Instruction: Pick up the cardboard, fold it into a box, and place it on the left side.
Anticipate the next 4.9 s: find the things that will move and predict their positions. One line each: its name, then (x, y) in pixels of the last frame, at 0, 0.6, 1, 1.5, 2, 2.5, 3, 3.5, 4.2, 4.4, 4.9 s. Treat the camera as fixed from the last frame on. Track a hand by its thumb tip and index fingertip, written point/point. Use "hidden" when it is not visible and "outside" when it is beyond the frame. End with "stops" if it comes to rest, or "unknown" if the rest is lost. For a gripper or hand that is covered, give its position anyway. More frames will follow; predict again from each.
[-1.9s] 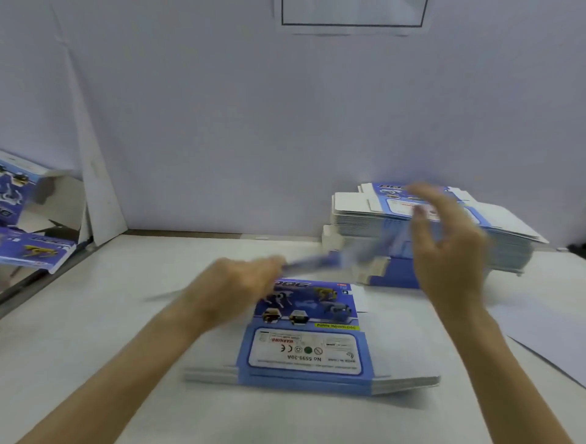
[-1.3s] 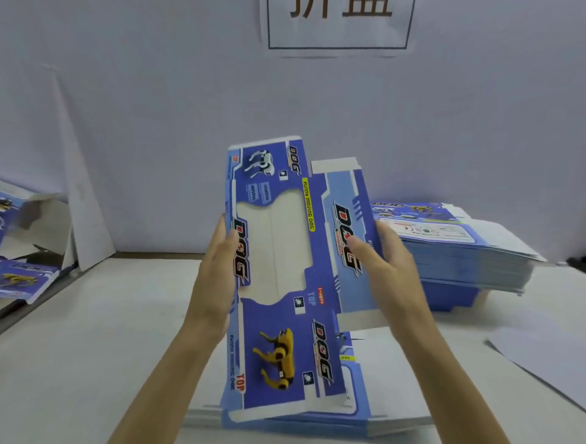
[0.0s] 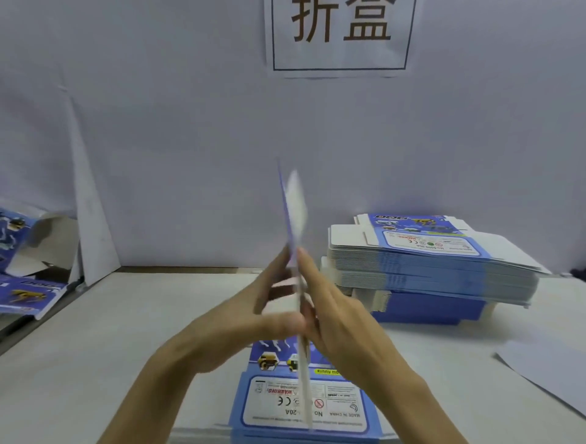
blue toy dog cardboard box: (299, 293) (304, 263) (290, 260) (311, 263) (302, 273) (307, 281) (304, 279) (299, 266) (338, 265) (328, 273) (326, 271)
left hand: (317, 334)/(308, 243) (282, 281)/(269, 239) (295, 257)/(289, 259) (282, 291)/(290, 278) (278, 279)/(268, 258) (272, 278)/(263, 268) (263, 276)/(255, 264) (312, 296)/(229, 201) (310, 325)/(283, 237) (306, 327)/(292, 244) (305, 340)/(281, 229)
right hand: (286, 306)/(287, 244) (340, 278)/(333, 233) (331, 286)/(323, 257) (363, 250)/(324, 244) (332, 279)/(331, 294) (335, 275)/(336, 290) (345, 273)/(342, 276) (315, 271)/(316, 268) (415, 240)/(361, 237) (359, 256)/(348, 248) (365, 268)/(368, 297)

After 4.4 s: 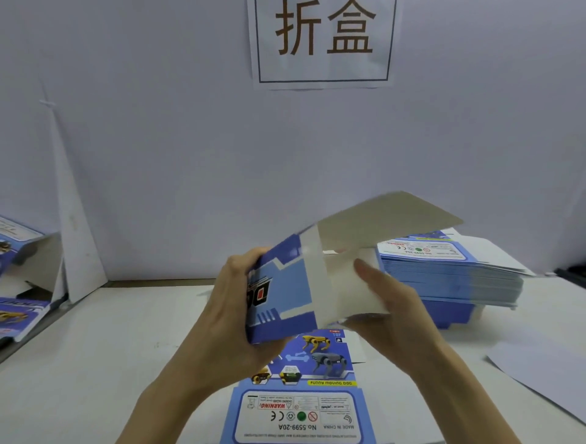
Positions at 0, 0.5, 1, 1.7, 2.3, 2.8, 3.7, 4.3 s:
blue toy dog cardboard box: (316, 284) (315, 281) (309, 281) (299, 292) (294, 296) (284, 279) (285, 285) (268, 281)
left hand: (296, 340)/(279, 256) (295, 353)/(268, 241) (287, 302)/(276, 241) (243, 275)/(245, 304) (258, 268)/(248, 258) (329, 358)/(241, 219) (294, 292)/(260, 213) (296, 361)/(261, 216)
right hand: (347, 266)/(335, 259) (354, 276)/(358, 306) (345, 271)/(354, 311) (336, 278)/(344, 311) (323, 281)/(328, 291) (337, 269)/(324, 288) (334, 275)/(324, 278) (378, 246)/(389, 218)

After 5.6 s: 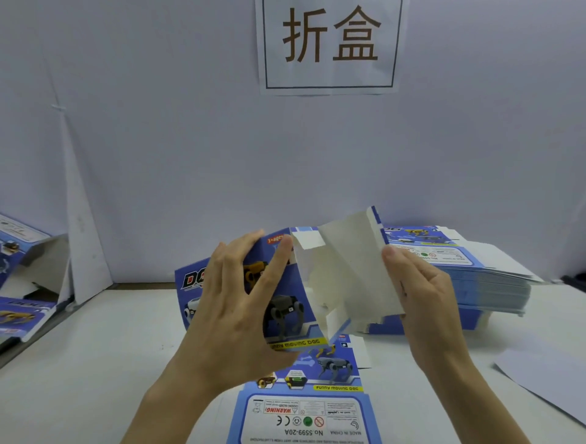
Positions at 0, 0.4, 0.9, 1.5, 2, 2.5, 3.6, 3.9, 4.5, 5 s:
blue toy dog cardboard box: (279, 288) (258, 293) (272, 296) (276, 296) (280, 300) (277, 293) (309, 344) (299, 347) (305, 345) (305, 345)
left hand: (313, 348)/(285, 235) (326, 337)/(277, 229) (313, 344)/(277, 233) (316, 348)/(280, 233) (324, 346)/(281, 236) (307, 354)/(279, 232) (282, 284)/(249, 229) (237, 268)/(253, 250) (263, 274)/(266, 245) (244, 291)/(250, 258)
right hand: (381, 244)/(368, 252) (329, 275)/(314, 235) (285, 336)/(305, 234) (291, 323)/(302, 238) (300, 314)/(302, 251) (303, 295)/(305, 242) (352, 270)/(338, 250) (354, 281)/(325, 274) (364, 263)/(359, 234) (328, 287)/(318, 268)

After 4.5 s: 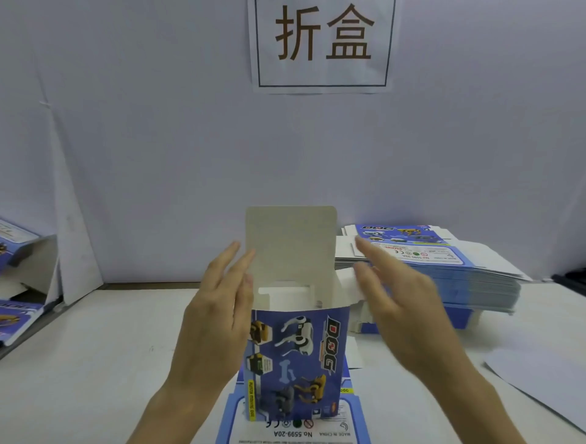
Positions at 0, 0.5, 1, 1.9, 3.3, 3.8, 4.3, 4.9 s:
blue toy dog cardboard box: (295, 348) (295, 348) (295, 339) (295, 342) (293, 341) (278, 307) (266, 258) (265, 258)
left hand: (251, 275)/(255, 245) (233, 292)/(239, 258) (234, 316)/(243, 285) (286, 356)/(269, 302) (287, 349)/(269, 301) (259, 327)/(256, 309) (234, 278)/(245, 282) (234, 278)/(244, 279)
right hand: (354, 263)/(350, 234) (317, 288)/(309, 268) (336, 280)/(324, 271) (295, 210)/(305, 222) (285, 226)/(281, 216) (371, 245)/(374, 230) (288, 293)/(315, 238) (293, 288)/(320, 233)

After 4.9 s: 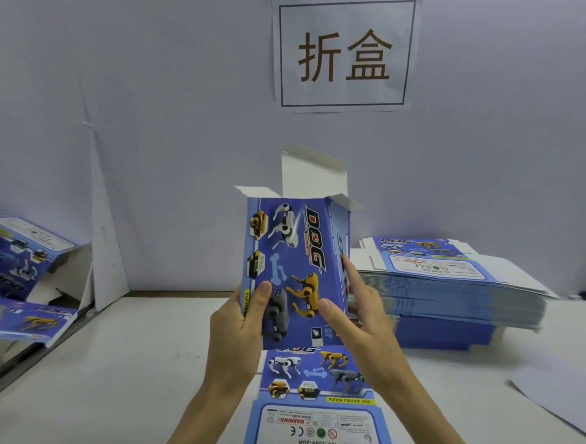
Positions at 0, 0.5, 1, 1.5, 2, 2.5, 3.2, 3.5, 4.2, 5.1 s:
blue toy dog cardboard box: (295, 270) (292, 267) (306, 271) (318, 267) (42, 197) hidden hidden hidden hidden hidden
blue toy dog cardboard box: (317, 401) (317, 401) (317, 401) (317, 401) (317, 401) (317, 401) (315, 409) (309, 322) (308, 284) (317, 287)
left hand: (264, 288)/(271, 290) (265, 286)/(267, 294) (275, 290)/(275, 276) (283, 313)/(271, 257) outside/(7, 224) outside/(337, 404) outside/(333, 413) (277, 336)/(280, 314) (254, 269)/(239, 234) (279, 295)/(265, 275)
right hand: (320, 299)/(345, 247) (323, 308)/(348, 248) (310, 309)/(344, 252) (318, 307)/(329, 264) (289, 338)/(293, 297) (328, 376)/(321, 378) (337, 386)/(339, 384) (407, 266)/(397, 246) (353, 275)/(363, 248) (349, 293)/(342, 290)

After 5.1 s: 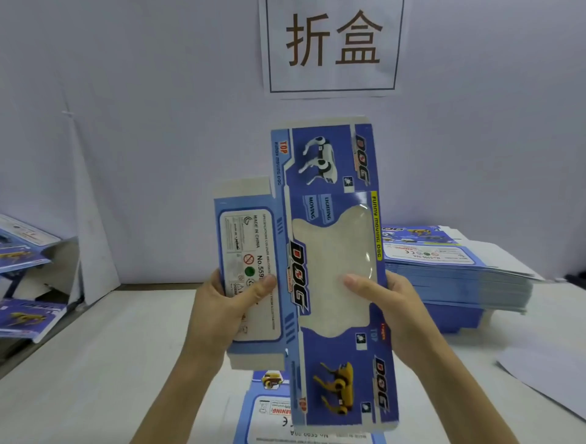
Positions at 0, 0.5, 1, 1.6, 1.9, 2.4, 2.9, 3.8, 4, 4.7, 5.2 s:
blue toy dog cardboard box: (307, 275) (312, 279) (307, 278) (307, 275) (302, 274) (338, 280) (342, 282) (334, 301) (340, 306) (308, 298) (304, 302)
left hand: (269, 284)/(255, 264) (267, 283)/(257, 265) (334, 295)/(297, 240) (249, 261)/(253, 234) (308, 310)/(263, 244) (305, 341)/(274, 251) (315, 346)/(292, 265) (298, 330)/(293, 239) (317, 350)/(298, 246) (281, 282)/(277, 298) (268, 273)/(267, 277)
right hand: (339, 280)/(332, 277) (349, 276)/(339, 266) (321, 291)/(312, 285) (334, 270)/(357, 229) (350, 252)/(337, 244) (437, 265)/(367, 256) (417, 262)/(361, 256) (375, 275)/(376, 304) (383, 281)/(378, 294) (341, 277)/(361, 312) (332, 296)/(336, 288)

